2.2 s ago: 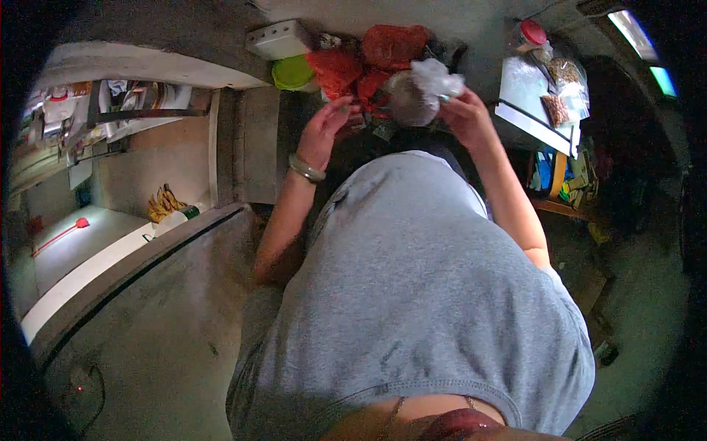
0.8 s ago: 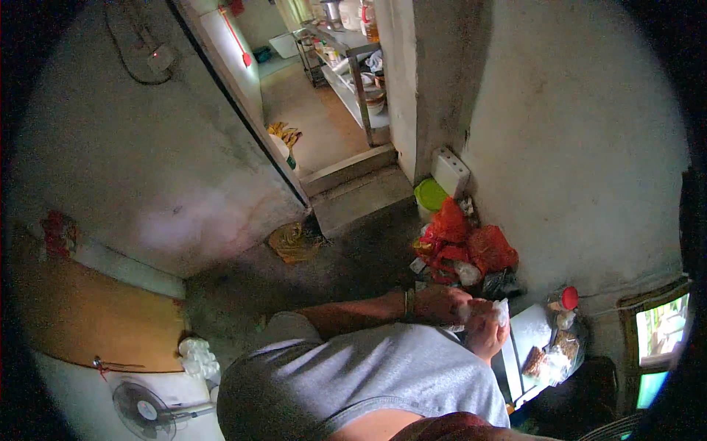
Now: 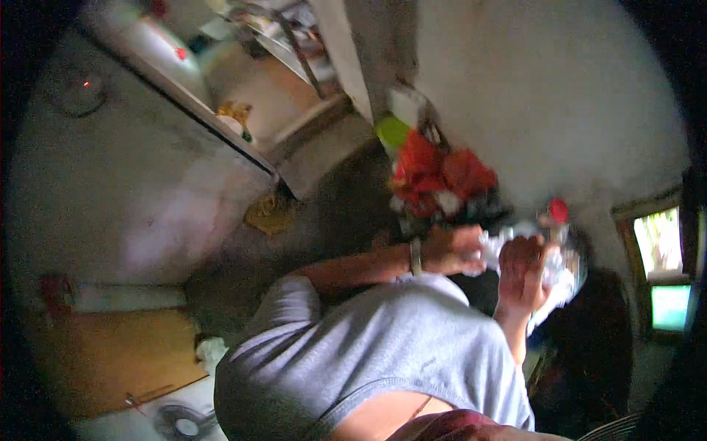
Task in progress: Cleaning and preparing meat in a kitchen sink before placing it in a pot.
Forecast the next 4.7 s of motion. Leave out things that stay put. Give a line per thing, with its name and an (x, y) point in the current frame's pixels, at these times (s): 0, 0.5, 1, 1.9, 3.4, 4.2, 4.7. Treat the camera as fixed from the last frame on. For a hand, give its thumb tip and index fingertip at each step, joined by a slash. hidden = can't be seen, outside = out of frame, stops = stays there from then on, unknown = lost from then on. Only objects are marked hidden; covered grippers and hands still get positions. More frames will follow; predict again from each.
translucent white plastic bag of beans: (495, 249) (432, 274) (382, 205) (263, 118) (223, 30) (202, 25) (186, 28)
left hand: (476, 269)/(481, 254) (442, 265)/(451, 257) (403, 247)/(404, 238) (245, 135)/(255, 139) (208, 31)/(220, 26) (190, 37)/(195, 37) (176, 34)/(182, 28)
right hand: (534, 277)/(538, 254) (469, 284)/(493, 222) (400, 255)/(407, 240) (273, 135)/(271, 124) (237, 25)/(237, 27) (210, 10)/(212, 11) (198, 14)/(195, 22)

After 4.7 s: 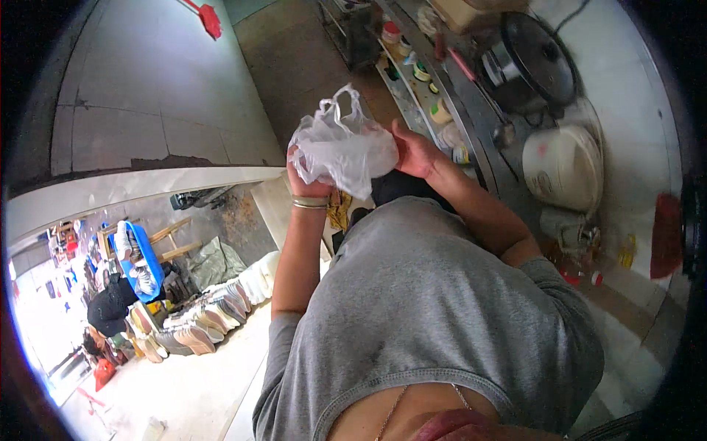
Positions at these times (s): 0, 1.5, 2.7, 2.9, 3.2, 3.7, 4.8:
translucent white plastic bag of beans: (340, 149) outside outside outside outside outside outside
left hand: (294, 143)/(317, 127) outside outside outside outside outside outside
right hand: (393, 121)/(367, 127) outside outside outside outside outside outside

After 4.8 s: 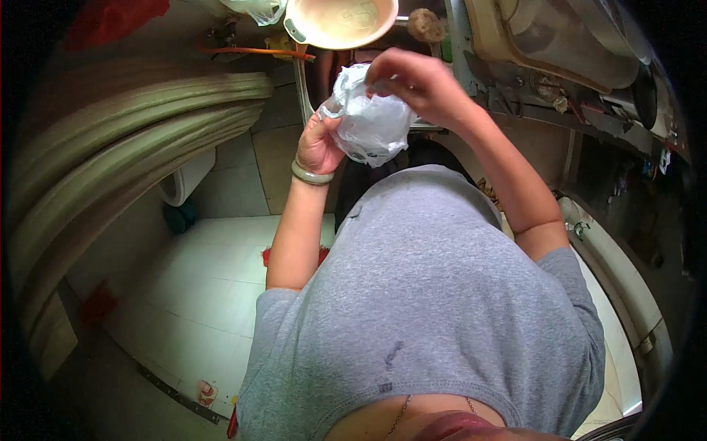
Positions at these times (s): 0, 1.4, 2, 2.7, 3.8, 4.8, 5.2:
translucent white plastic bag of beans: (369, 119) (362, 113) (337, 89) (332, 101) (321, 108) (326, 111) (348, 127)
first handful of red beans: hidden hidden hidden (340, 83) (351, 29) (343, 26) (343, 26)
left hand: (335, 115)/(349, 90) (329, 94)/(340, 91) (362, 55)/(372, 57) (284, 78)/(296, 74) (266, 111)/(279, 103) (279, 98)/(291, 92) (320, 101)/(329, 101)
right hand: (381, 89)/(374, 80) (351, 105)/(349, 100) (353, 69)/(343, 72) (322, 70)/(320, 79) (345, 17)/(348, 22) (325, 104)/(316, 102) (333, 125)/(327, 119)

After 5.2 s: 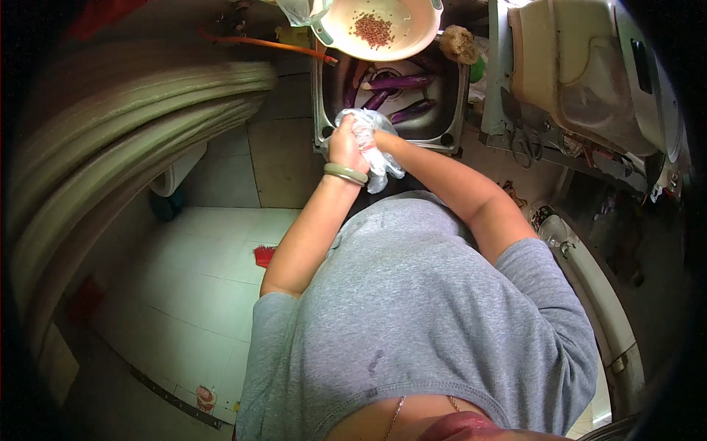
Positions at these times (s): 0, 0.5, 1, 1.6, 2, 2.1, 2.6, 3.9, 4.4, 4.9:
translucent white plastic bag of beans: (368, 143) (359, 136) (360, 112) (366, 121) (385, 126) (396, 141) (413, 182) (528, 281) (590, 280) (612, 283)
left hand: (344, 115)/(355, 118) (314, 115)/(329, 112) (317, 90)/(332, 86) (316, 104)/(330, 104) (324, 107)/(340, 103) (330, 117)/(350, 110) (424, 263)/(386, 145) (525, 268)/(531, 260) (597, 272)/(598, 267) (614, 283)/(612, 281)
right hand: (349, 136)/(342, 127) (359, 124)/(351, 117) (372, 96)/(366, 95) (389, 20)/(386, 13) (421, 60)/(412, 41) (419, 101)/(414, 69) (432, 173)/(414, 154) (529, 266)/(531, 254) (588, 287)/(587, 279) (609, 285)/(614, 281)

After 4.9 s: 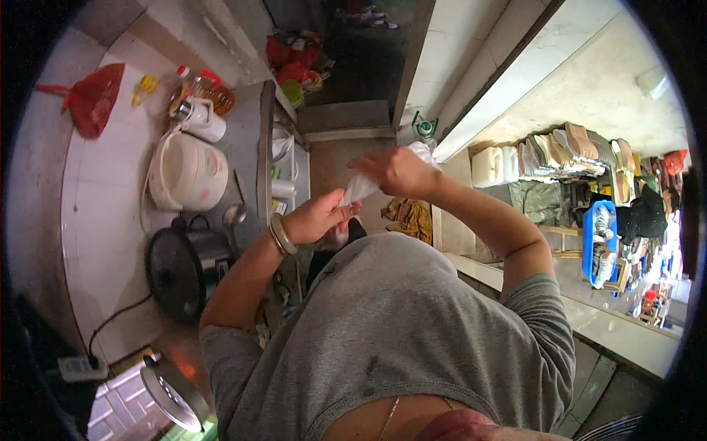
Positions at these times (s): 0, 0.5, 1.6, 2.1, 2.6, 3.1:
translucent white plastic bag of beans: (362, 187) (348, 76) (285, 1) (301, 1) (300, 28) (302, 35)
left hand: (350, 205)/(353, 207) (337, 60)/(340, 57) (283, 8)/(280, 8) outside (288, 30)/(287, 31) (290, 31)/(289, 34)
right hand: (376, 176)/(361, 168) (345, 65)/(341, 54) outside (295, 0)/(288, 6) (291, 23)/(285, 24) (296, 32)/(291, 31)

